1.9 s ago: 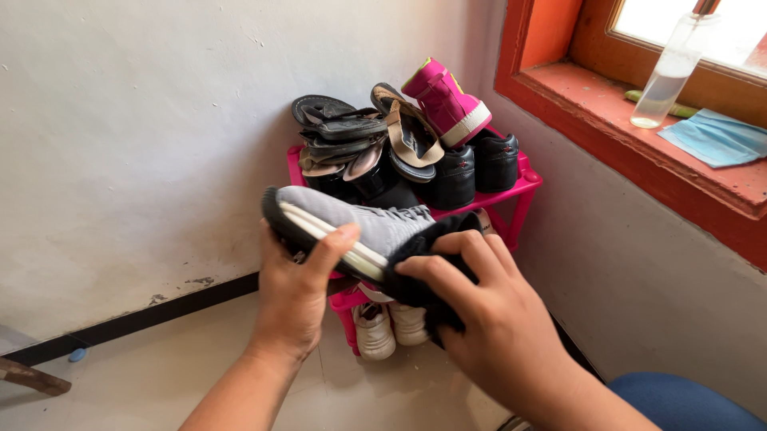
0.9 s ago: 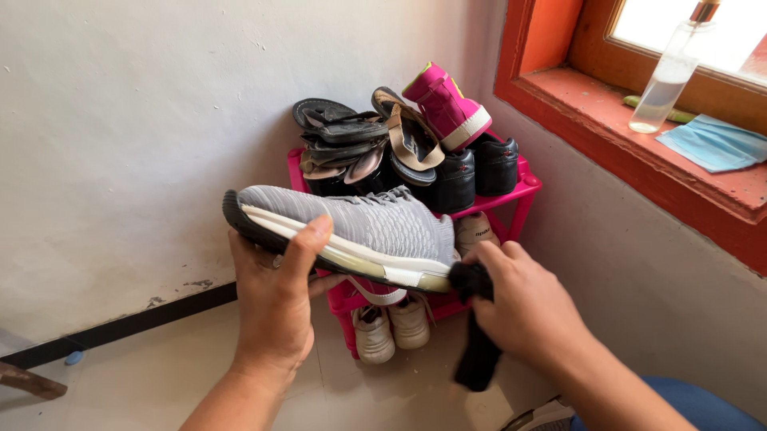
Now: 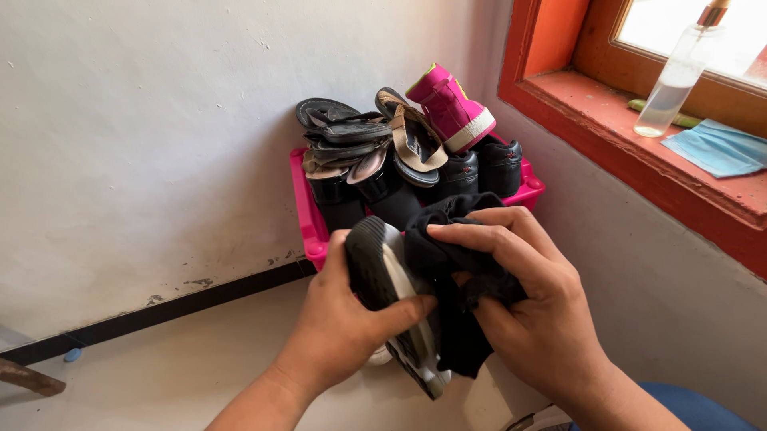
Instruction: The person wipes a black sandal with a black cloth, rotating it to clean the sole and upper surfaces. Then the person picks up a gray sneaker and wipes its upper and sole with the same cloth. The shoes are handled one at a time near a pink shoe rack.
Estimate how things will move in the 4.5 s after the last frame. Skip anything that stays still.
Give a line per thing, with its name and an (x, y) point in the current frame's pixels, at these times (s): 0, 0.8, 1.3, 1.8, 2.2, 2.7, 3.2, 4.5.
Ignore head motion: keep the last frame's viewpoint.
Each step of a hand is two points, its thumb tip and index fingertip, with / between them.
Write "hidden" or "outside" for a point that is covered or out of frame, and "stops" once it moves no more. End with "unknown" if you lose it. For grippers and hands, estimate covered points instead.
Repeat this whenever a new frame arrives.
gray knit sneaker: (398, 299) (395, 293) (381, 281) (396, 318) (425, 353) (416, 339) (413, 316) (394, 294)
black cloth: (455, 278) (466, 304) (442, 289) (454, 293) (464, 286) (499, 323) (537, 325) (539, 334)
left hand: (425, 303)/(379, 249) (406, 271)/(374, 240) (367, 243)/(353, 230) (394, 300)/(377, 247) (417, 358)/(418, 261) (386, 338)/(397, 256) (361, 309)/(377, 235) (348, 229)/(333, 205)
right hand: (486, 294)/(441, 234) (488, 299)/(437, 244) (468, 333)/(426, 301) (490, 308)/(434, 273) (477, 278)/(447, 244) (487, 286)/(451, 260) (511, 274)/(500, 277) (509, 275)/(461, 273)

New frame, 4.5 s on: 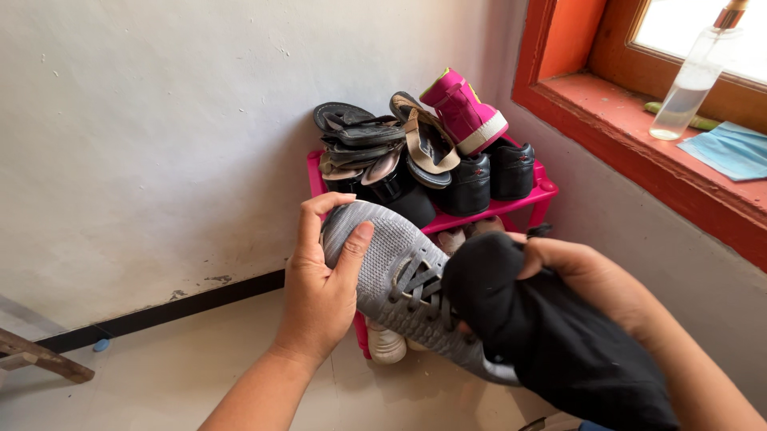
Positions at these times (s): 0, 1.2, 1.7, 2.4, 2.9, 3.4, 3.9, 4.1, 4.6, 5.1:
gray knit sneaker: (407, 287) (385, 315) (380, 309) (365, 302) (373, 304) (393, 329) (397, 341) (405, 329) (369, 307) (378, 312)
black cloth: (549, 329) (470, 273) (466, 333) (499, 359) (434, 311) (452, 277) (460, 269) (462, 283) (470, 345) (451, 299)
left hand: (365, 225)/(351, 202) (350, 216)/(363, 203) (313, 202)/(327, 189) (293, 198)/(301, 184) (327, 205)/(336, 192) (382, 228)/(391, 217) (418, 251)/(416, 239) (408, 244)/(409, 232) (300, 205)/(303, 192) (323, 204)/(324, 193)
right hand: (520, 271)/(473, 269) (488, 283)/(452, 235) (475, 325)/(430, 285) (493, 338)/(442, 311) (463, 346)/(410, 312) (466, 293)/(436, 241) (474, 283)/(449, 226) (472, 281)/(451, 227) (474, 333)/(429, 293) (466, 314)/(422, 269)

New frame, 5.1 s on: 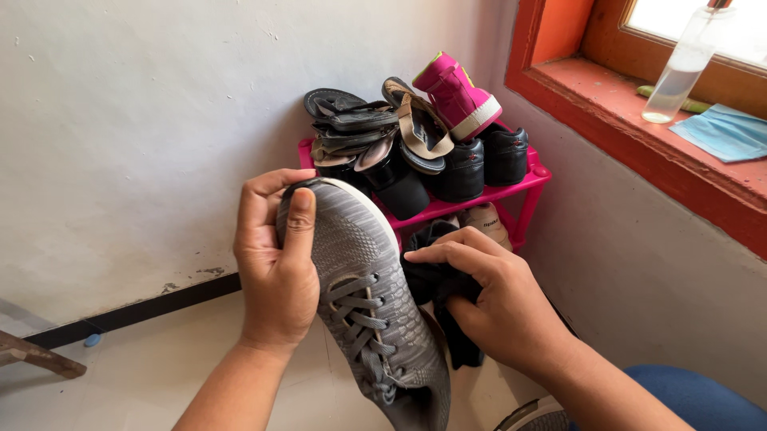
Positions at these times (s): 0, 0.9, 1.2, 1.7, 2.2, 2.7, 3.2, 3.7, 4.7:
gray knit sneaker: (366, 302) (337, 273) (328, 270) (369, 294) (364, 286) (359, 281) (354, 276) (351, 276) (315, 218)
black cloth: (441, 287) (442, 290) (472, 314) (432, 276) (397, 282) (400, 283) (431, 294) (473, 340) (455, 300)
left hand: (307, 192)/(308, 180) (242, 189)/(242, 179) (222, 187)/(223, 177) (327, 197)/(327, 186) (345, 192)/(339, 184) (328, 187)/(323, 180) (300, 185)/(297, 181) (262, 186)/(268, 181) (283, 206)/(324, 196)
right hand: (457, 302)/(411, 257) (471, 315)/(425, 290) (495, 321)/(451, 310) (457, 307)/(410, 264) (420, 328)/(374, 306) (426, 332)/(380, 303) (453, 304)/(414, 261) (429, 330)/(440, 265) (429, 214)/(426, 204)

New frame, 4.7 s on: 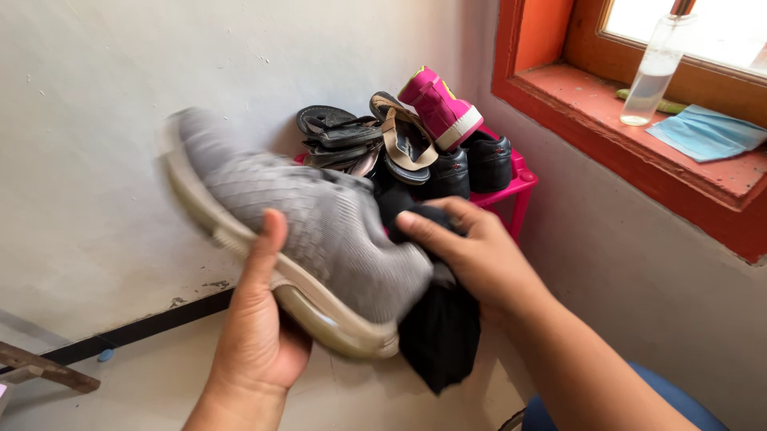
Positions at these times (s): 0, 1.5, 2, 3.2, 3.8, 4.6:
gray knit sneaker: (300, 233) (238, 234) (238, 233) (248, 236) (257, 239) (249, 236)
black cloth: (437, 305) (406, 219) (404, 220) (405, 258) (387, 234) (388, 232)
left hand: (265, 225)/(310, 212) (313, 222)/(295, 208) (321, 223)/(303, 212) (338, 225)/(338, 220) (335, 235)/(327, 230) (330, 228)/(332, 223)
right hand: (409, 225)/(408, 215) (407, 258)/(386, 218) (405, 264)/(386, 227) (369, 270)/(403, 217) (380, 277)/(364, 236) (385, 279)/(365, 237)

